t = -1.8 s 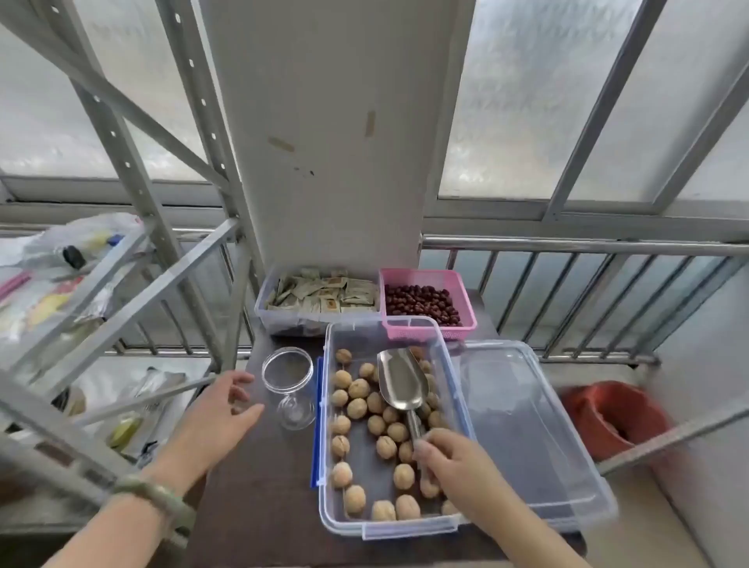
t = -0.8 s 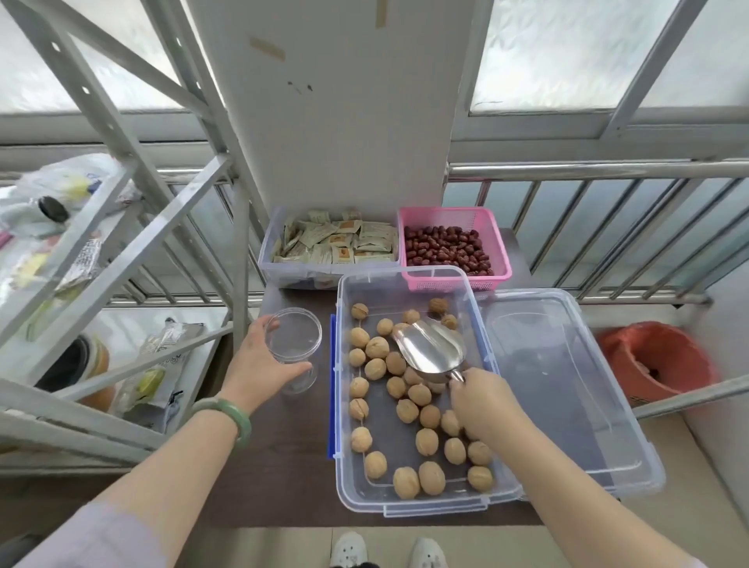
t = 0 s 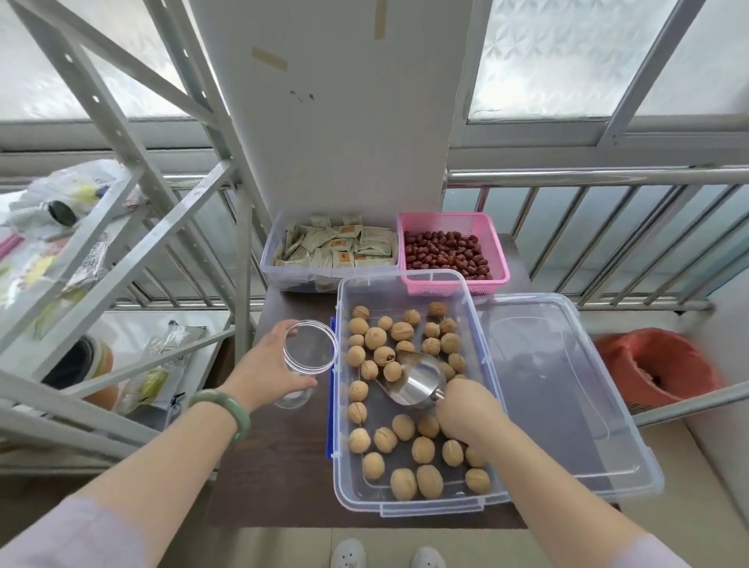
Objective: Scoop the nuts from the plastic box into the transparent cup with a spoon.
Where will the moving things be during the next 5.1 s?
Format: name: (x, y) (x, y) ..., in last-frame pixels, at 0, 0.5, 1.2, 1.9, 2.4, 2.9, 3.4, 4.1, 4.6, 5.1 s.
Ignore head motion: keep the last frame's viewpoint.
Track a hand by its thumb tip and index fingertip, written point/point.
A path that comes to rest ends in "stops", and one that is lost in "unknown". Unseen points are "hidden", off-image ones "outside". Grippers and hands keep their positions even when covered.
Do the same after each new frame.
metal scoop: (417, 381) (386, 351) (402, 343) (366, 333) (372, 336) (436, 387) (446, 381) (416, 342) (398, 331) (407, 331)
transparent plastic cup: (305, 360) (308, 353) (307, 350) (312, 350) (312, 349) (311, 349) (312, 347) (314, 341) (316, 340) (318, 333)
left hand: (318, 379)/(301, 321) (319, 373)/(301, 313) (321, 369)/(303, 310) (327, 370)/(313, 303) (329, 372)/(314, 309) (323, 372)/(310, 312) (322, 369)/(312, 311) (326, 365)/(308, 303) (325, 362)/(311, 303) (329, 357)/(314, 297)
right hand: (451, 405)/(450, 403) (407, 372)/(409, 377) (428, 376)/(420, 385) (406, 335)/(420, 351) (423, 336)/(439, 351) (473, 423)/(474, 431) (470, 434)/(468, 420) (433, 375)/(435, 370) (412, 360)/(407, 362) (429, 370)/(423, 363)

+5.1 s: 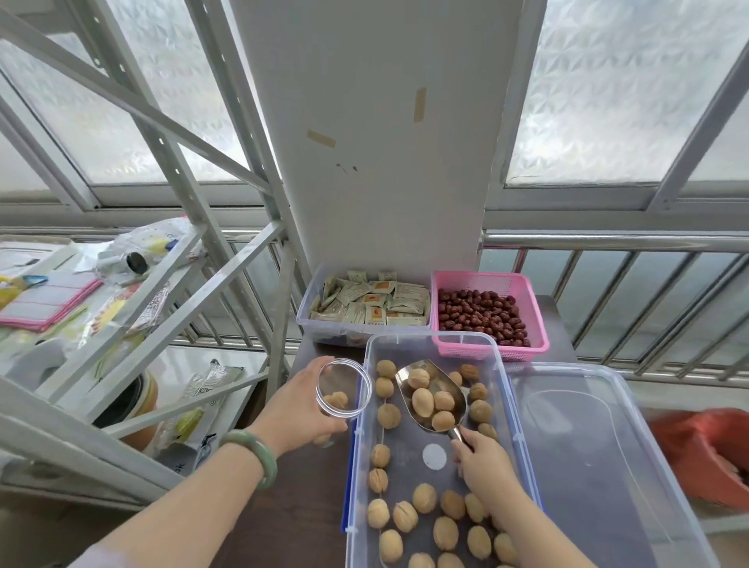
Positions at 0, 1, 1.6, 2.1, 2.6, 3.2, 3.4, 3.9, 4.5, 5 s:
metal scoop: (433, 398) (403, 399) (402, 430) (469, 507) (437, 504) (418, 447) (416, 428) (412, 396) (436, 394) (411, 383)
transparent plastic cup: (341, 397) (339, 410) (330, 453) (324, 472) (324, 458) (329, 440) (332, 427) (338, 410) (339, 394) (337, 386)
left hand: (349, 423)/(340, 359) (361, 440)/(340, 366) (358, 480)/(332, 417) (338, 517)/(317, 433) (339, 492)/(315, 415) (346, 475)/(318, 396) (350, 457)/(320, 385) (357, 436)/(326, 373) (350, 420)/(342, 356) (356, 408)/(350, 353)
right hand: (454, 444)/(448, 435) (451, 404)/(469, 431) (451, 431)/(473, 445) (510, 520)/(546, 551) (477, 513)/(479, 508) (449, 472)/(452, 473) (441, 456)/(442, 459) (430, 422)/(432, 431) (463, 427)/(455, 437) (465, 400)/(469, 431)

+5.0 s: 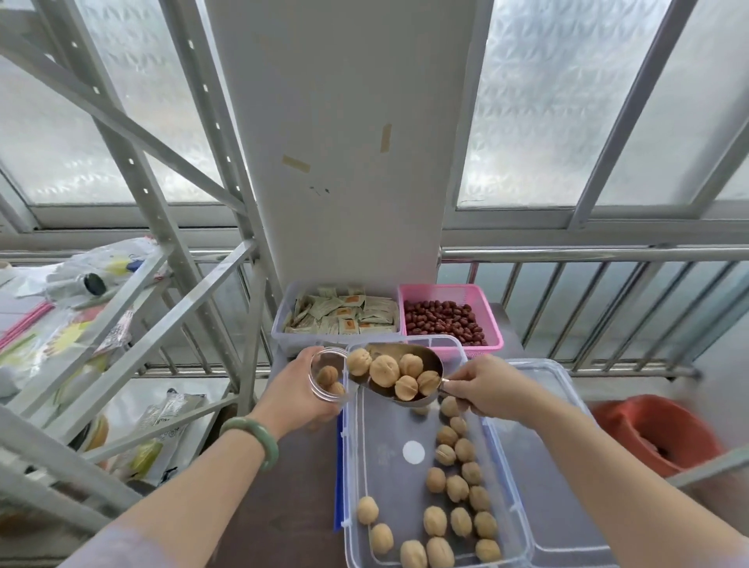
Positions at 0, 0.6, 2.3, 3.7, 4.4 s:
metal scoop: (399, 372) (366, 361) (440, 410) (401, 379) (364, 367)
left hand: (350, 401)/(340, 353) (340, 410)/(329, 360) (344, 412)/(323, 353) (348, 413)/(332, 361) (346, 415)/(329, 367)
right hand: (446, 383)/(452, 408) (412, 356)/(426, 360) (464, 440)/(461, 439) (429, 402)/(422, 396) (417, 364)/(426, 384)

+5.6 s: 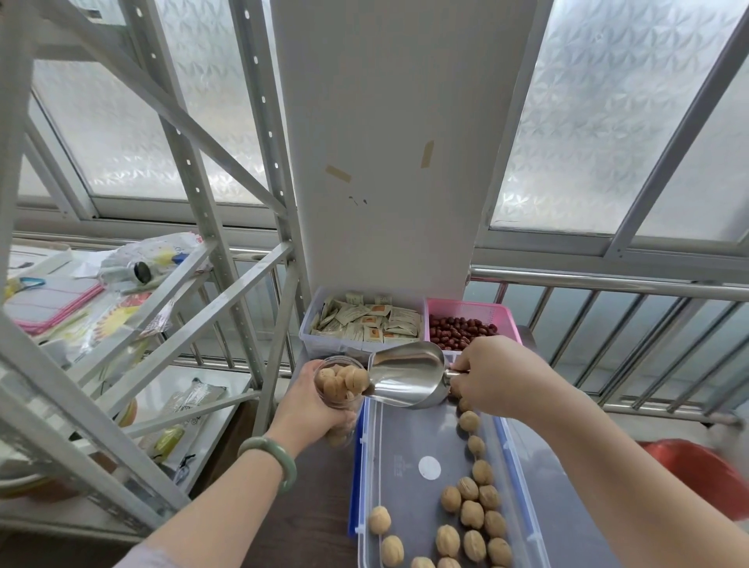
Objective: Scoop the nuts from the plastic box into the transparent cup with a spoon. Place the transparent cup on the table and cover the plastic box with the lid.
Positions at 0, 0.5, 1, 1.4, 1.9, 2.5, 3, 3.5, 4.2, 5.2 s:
metal scoop: (408, 375) (405, 372) (423, 372) (445, 416) (442, 442) (466, 452) stops
transparent plastic cup: (341, 396) (336, 397) (332, 402) (335, 409) (332, 414) stops
clear plastic box lid: (569, 492) (569, 492) (569, 492) (569, 492) (569, 492) (569, 492) (569, 492) (602, 509) (630, 469) (443, 468)
left hand: (355, 419)/(332, 365) (351, 420)/(326, 370) (347, 426)/(322, 378) (351, 428)/(320, 381) (347, 436)/(313, 385) (402, 397)/(406, 371) (588, 475)/(571, 437) (577, 512)/(528, 472) (587, 460)/(536, 434) (388, 463)/(363, 439)
right hand: (469, 376)/(474, 390) (460, 373)/(468, 391) (470, 385)/(480, 408) (476, 457)/(463, 456) (461, 490)/(454, 488) (510, 432)/(500, 413) (646, 489)/(656, 466) (666, 521)/(649, 496) (704, 476)/(708, 501) (503, 447)/(517, 468)

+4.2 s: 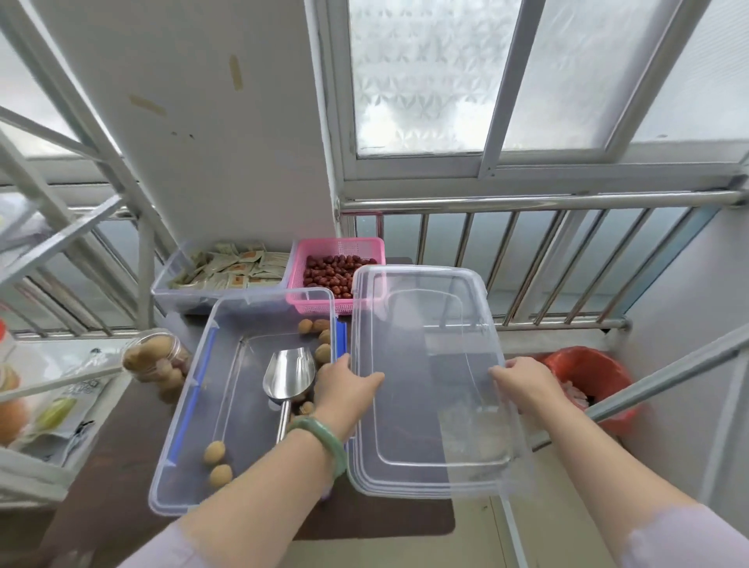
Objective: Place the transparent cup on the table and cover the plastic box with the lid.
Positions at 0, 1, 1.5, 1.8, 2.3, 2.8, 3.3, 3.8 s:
clear plastic box lid: (431, 375) (257, 398) (260, 395) (280, 402) (285, 402) (284, 401) (286, 401) (280, 402)
left hand: (379, 372)/(349, 355) (192, 401)/(183, 382) (196, 396)/(187, 379) (218, 396)/(209, 381) (228, 396)/(212, 391) (220, 396)/(219, 381) (220, 395)/(214, 379) (212, 404)/(210, 385)
right hand: (492, 372)/(494, 392) (310, 371)/(330, 388) (310, 371)/(329, 388) (328, 385)/(346, 398) (325, 382)/(365, 372) (331, 381)/(342, 373) (332, 381)/(357, 367) (312, 401)/(362, 365)

